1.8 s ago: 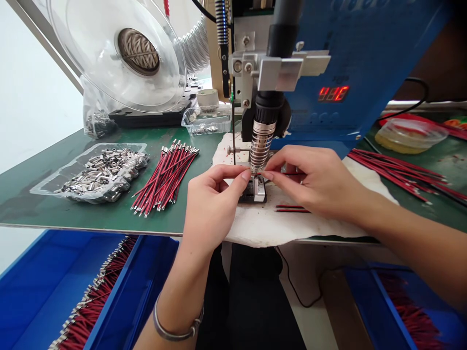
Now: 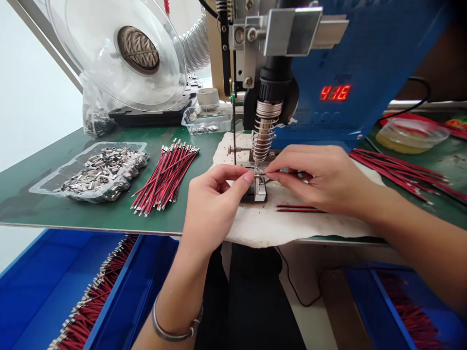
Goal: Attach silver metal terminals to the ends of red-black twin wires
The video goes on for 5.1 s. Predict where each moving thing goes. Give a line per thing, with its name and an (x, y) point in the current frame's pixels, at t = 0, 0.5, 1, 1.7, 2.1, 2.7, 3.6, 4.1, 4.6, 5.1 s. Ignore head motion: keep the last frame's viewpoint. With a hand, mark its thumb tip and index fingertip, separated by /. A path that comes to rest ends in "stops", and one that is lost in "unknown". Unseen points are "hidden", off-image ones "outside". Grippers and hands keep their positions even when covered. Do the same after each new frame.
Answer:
red-black twin wire: (290, 173) (292, 173) (291, 173) (291, 173) (291, 173) (291, 172) (294, 192) (297, 187) (303, 192) (151, 189)
silver metal terminal: (256, 173) (254, 174) (255, 175) (255, 175) (255, 175) (255, 173) (257, 199) (258, 194) (266, 191) (167, 143)
left hand: (257, 172)/(252, 179) (253, 167)/(246, 177) (249, 163)/(244, 181) (248, 162)/(244, 183) (248, 162)/(244, 183) (244, 161)/(243, 184) (239, 160)/(241, 185) (235, 162)/(245, 184) (302, 205)/(313, 220) (163, 169)/(158, 185)
right hand: (274, 174)/(268, 182) (274, 174)/(267, 179) (272, 174)/(266, 179) (272, 174)/(266, 180) (273, 174)/(268, 180) (274, 173)/(270, 181) (279, 190)/(276, 200) (280, 187)/(281, 199) (283, 191)/(287, 199) (287, 203)/(290, 201)

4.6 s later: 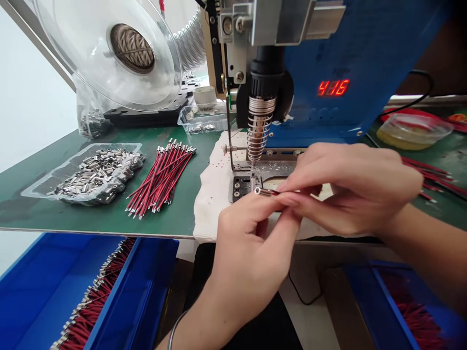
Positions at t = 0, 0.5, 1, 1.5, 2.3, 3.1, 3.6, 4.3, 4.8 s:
red-black twin wire: (301, 193) (146, 191) (143, 192) hidden hidden hidden hidden hidden hidden
red-black twin wire: (300, 206) (300, 206) (300, 206) (287, 203) (295, 173) (289, 174) (291, 174) (287, 173) (286, 173)
silver metal terminal: (262, 192) (161, 143) (159, 150) hidden hidden hidden hidden hidden hidden
silver metal terminal: hidden hidden hidden hidden (97, 138) (249, 170) (252, 173) stops
left hand: (299, 206)/(311, 222) (158, 170)/(153, 186) (153, 169)/(139, 178) (114, 163)/(101, 165) (98, 137)/(102, 137) (251, 166)/(247, 170) (253, 168)/(248, 172) stops
right hand: (279, 192)/(283, 200) (285, 203)/(288, 201) (289, 202)/(290, 206) (286, 200)/(289, 205) (271, 170)/(268, 173) (268, 172)/(263, 179) (265, 173)/(266, 178) stops

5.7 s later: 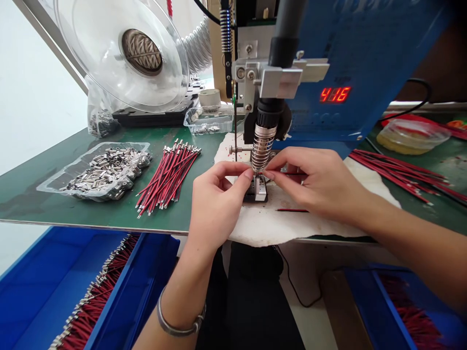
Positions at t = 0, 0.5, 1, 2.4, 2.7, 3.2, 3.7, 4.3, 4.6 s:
left hand: (256, 171)/(252, 173) (257, 171)/(252, 174) (258, 171)/(251, 173) (256, 171)/(252, 176) (257, 171)/(252, 176) (257, 171)/(252, 177) (261, 171)/(253, 178) (258, 172)/(252, 179) (250, 163)/(246, 175)

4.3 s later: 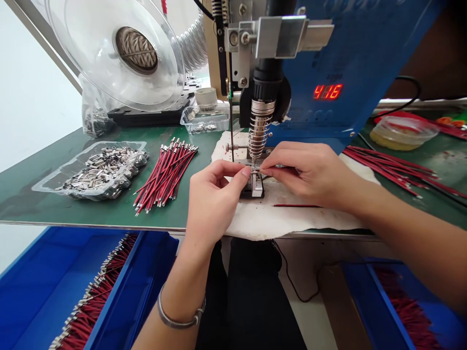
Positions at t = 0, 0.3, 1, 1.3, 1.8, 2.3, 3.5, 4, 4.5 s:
red-black twin wire: (287, 169) (288, 169) (287, 169) (287, 169) (287, 169) (288, 169) (184, 303) (133, 187) (148, 182)
silver metal terminal: (252, 169) (251, 170) (252, 171) (252, 172) (251, 171) (251, 171) (155, 259) (142, 131) hidden
left hand: (254, 169)/(248, 175) (246, 160)/(242, 171) stops
right hand: (267, 169)/(263, 177) (267, 170)/(262, 177) (268, 170)/(262, 178) (268, 170)/(262, 178) (268, 170)/(262, 177) (270, 169)/(263, 175) (232, 283)/(222, 263) (292, 214)/(295, 213) (292, 209)/(295, 207)

